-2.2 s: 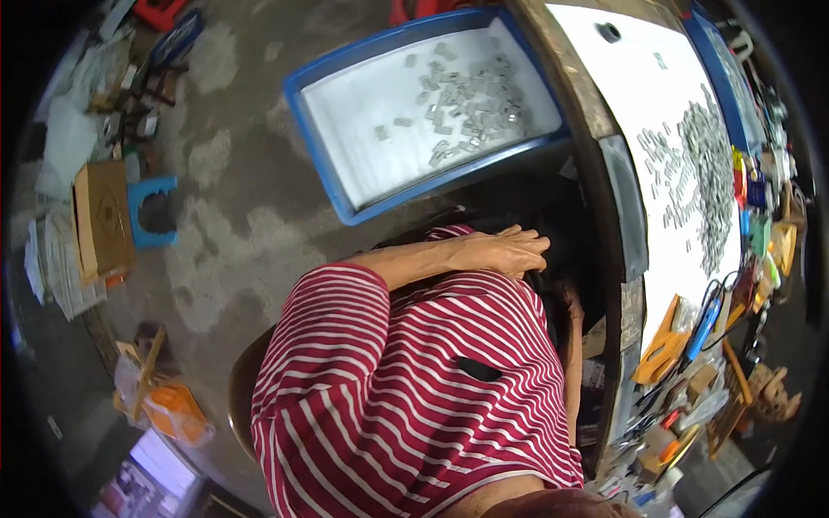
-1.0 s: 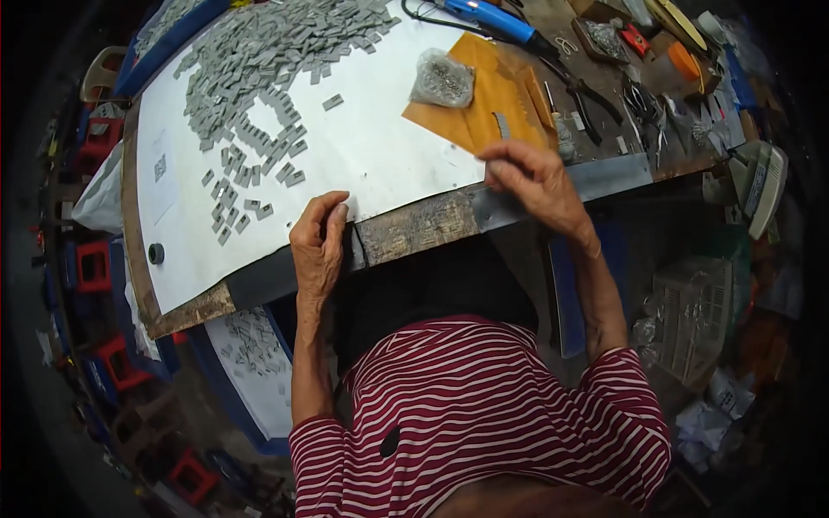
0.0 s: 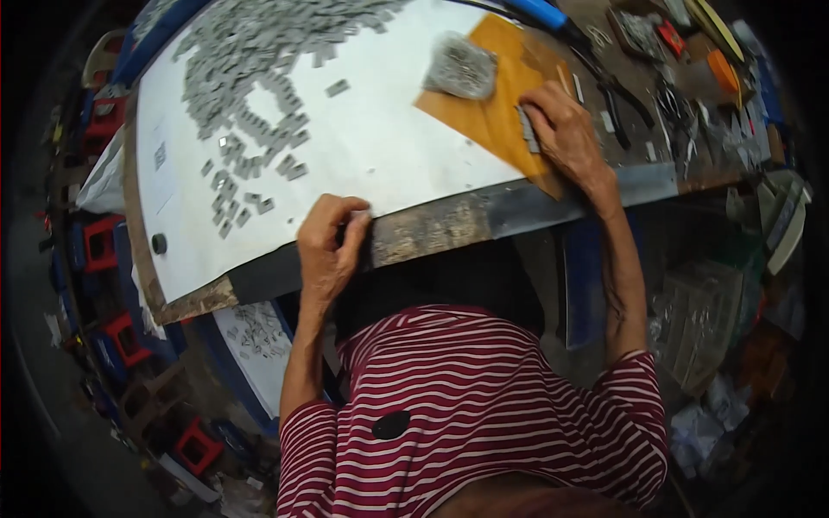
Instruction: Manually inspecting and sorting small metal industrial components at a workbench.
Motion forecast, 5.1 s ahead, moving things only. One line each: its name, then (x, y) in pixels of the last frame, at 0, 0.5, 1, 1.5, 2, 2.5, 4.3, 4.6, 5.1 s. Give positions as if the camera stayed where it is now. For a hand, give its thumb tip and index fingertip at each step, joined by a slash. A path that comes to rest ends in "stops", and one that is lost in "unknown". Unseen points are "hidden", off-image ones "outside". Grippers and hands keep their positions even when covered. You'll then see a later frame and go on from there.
left hand: (362, 216)/(361, 209) (328, 116)/(330, 107) (339, 86)/(342, 81) (317, 104)/(321, 95) (319, 105)/(322, 86) (324, 54)/(316, 52) (396, 183)/(404, 175) (393, 180)/(399, 175) (394, 187)/(405, 181)
right hand: (531, 107)/(528, 100) (532, 107)/(531, 101) (533, 106)/(531, 100) (530, 106)/(529, 98) (534, 111)/(537, 106) (531, 110)/(536, 107) (434, 171)/(428, 171) (427, 178)/(424, 178) (432, 182)/(426, 177)

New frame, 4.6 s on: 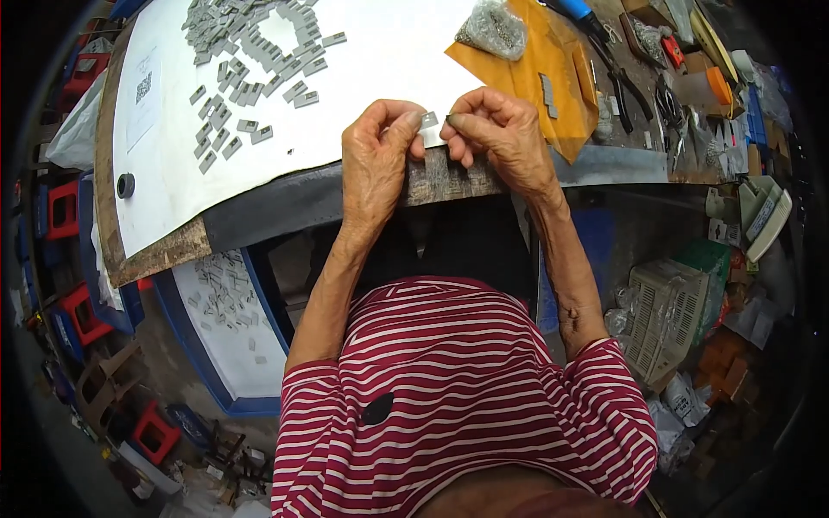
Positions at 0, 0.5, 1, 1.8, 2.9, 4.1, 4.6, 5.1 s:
small grey rectangular piece: (427, 120) (432, 130) (438, 139) (441, 143) (423, 121) (350, 94) stops
left hand: (422, 114)/(422, 114) (421, 121)/(430, 119) (427, 138)/(436, 129) (431, 143)/(442, 135) (416, 132)/(413, 115) (347, 105)/(342, 92) (346, 105)/(342, 92) (348, 87)/(343, 74)
right hand: (457, 117)/(451, 118) (460, 122)/(452, 119) (456, 137)/(452, 125) (452, 141)/(446, 133) (449, 119)/(434, 110) (547, 77)/(550, 72) stops

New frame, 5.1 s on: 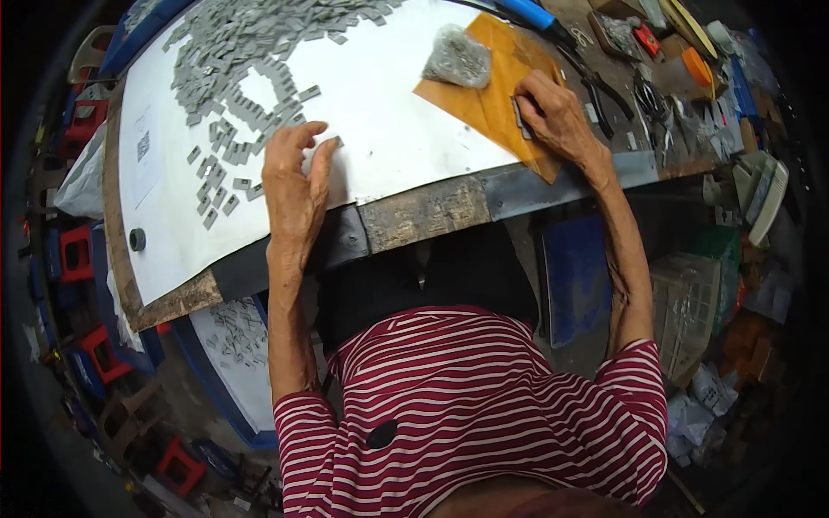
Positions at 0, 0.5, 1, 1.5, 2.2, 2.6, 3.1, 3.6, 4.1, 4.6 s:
small grey rectangular piece: hidden hidden hidden (360, 62) (432, 166) (436, 176) (430, 175) (434, 184) (432, 187) (425, 182)
left hand: (328, 142)/(323, 130) (325, 55)/(336, 39) (340, 44)/(345, 37) (361, 66)/(365, 57) (415, 162)/(416, 159) (424, 173)/(422, 167) (425, 178)/(423, 168) (428, 189)/(430, 177) (428, 189)/(431, 177) (422, 191)/(419, 173)
right hand: (523, 100)/(526, 94) (532, 98)/(536, 94) (523, 104)/(521, 101) (503, 132)/(495, 122) (457, 166)/(452, 157) (458, 165)/(451, 157) (453, 173)/(447, 163) (450, 182)/(446, 172) (448, 185)/(442, 179) (442, 175)/(436, 173)

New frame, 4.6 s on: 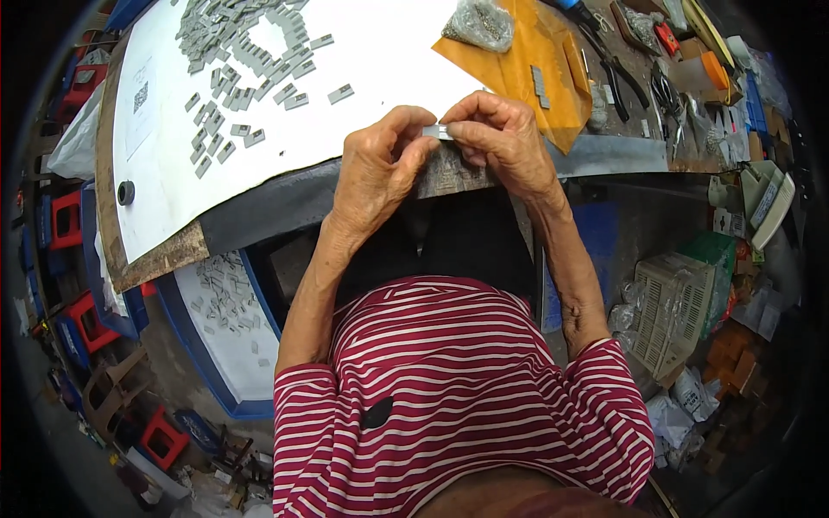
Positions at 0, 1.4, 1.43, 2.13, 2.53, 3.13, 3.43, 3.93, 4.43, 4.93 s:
small grey rectangular piece: (437, 132) (334, 67) stops
small grey rectangular piece: hidden hidden hidden hidden hidden outside (407, 64) (405, 107) (412, 105) (430, 115)
left hand: (432, 144)/(429, 125) (337, 76)/(330, 69) (333, 78)/(327, 71) outside outside (389, 3)/outside (405, 64)/(404, 47) (406, 109)/(404, 95) (408, 107)/(404, 91) (423, 111)/(422, 101)
right hand: (455, 128)/(448, 126) (493, 118)/(480, 110) (497, 118)/(484, 110) (540, 136)/(526, 128) (565, 112)/(554, 104) (543, 70)/(541, 63) (540, 72)/(541, 65) (539, 69)/(542, 63) (549, 63)/(550, 63) (502, 82)/(497, 88)

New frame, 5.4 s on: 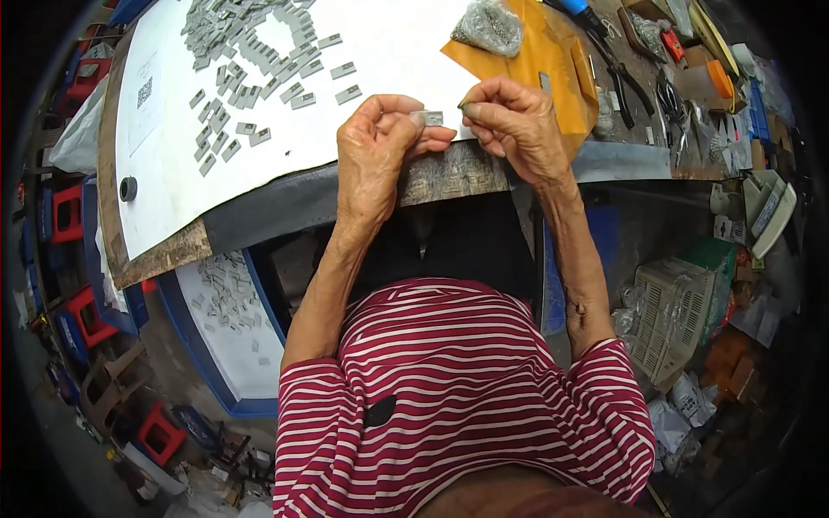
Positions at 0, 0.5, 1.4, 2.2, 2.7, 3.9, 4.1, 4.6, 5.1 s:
small grey rectangular piece: (430, 118) (441, 119) (448, 135) (452, 134) (441, 123) (346, 49) stops
tiny metal clip: (461, 106) (459, 112) (456, 131) hidden hidden hidden hidden hidden hidden
left hand: (421, 113)/(421, 106) (430, 119)/(433, 114) (440, 136)/(446, 125) (446, 138)/(449, 128) (433, 130)/(431, 114) (340, 53)/(339, 45) (339, 10)/(339, 0) outside (353, 6)/outside
right hand: (473, 106)/(465, 104) (470, 113)/(463, 108) (462, 135)/(460, 125) (466, 129)/(462, 128) (457, 113)/(449, 113) (496, 119)/(480, 115) (505, 122)/(489, 118) (547, 122)/(529, 116) (562, 74)/(557, 66)

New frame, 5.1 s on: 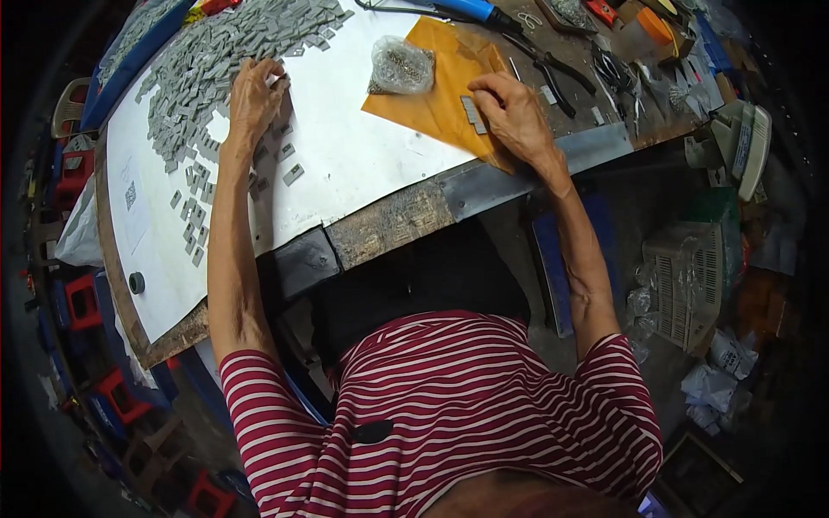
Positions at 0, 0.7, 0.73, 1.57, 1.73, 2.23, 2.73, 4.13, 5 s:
small grey rectangular piece: (276, 79) (283, 71) (283, 69) (385, 167) (390, 175) (385, 185) (390, 193) (365, 182) (278, 195)
tiny metal clip: hidden hidden hidden (453, 108) (429, 133) (402, 174) (398, 185) hidden hidden
left hand: (282, 83)/(277, 76) (282, 77)/(276, 72) (282, 77)/(278, 72) (383, 171)/(385, 158) (391, 183)/(391, 167) (388, 195)/(384, 179) (394, 205)/(390, 185) (362, 190)/(354, 177) (274, 204)/(269, 195)
right hand: (481, 89)/(476, 82) (472, 97)/(472, 89) (471, 97)/(472, 89) (463, 107)/(457, 105) (443, 131)/(435, 127) (413, 172)/(403, 166) (406, 188)/(402, 178) (380, 171)/(371, 167) (479, 87)/(479, 85)

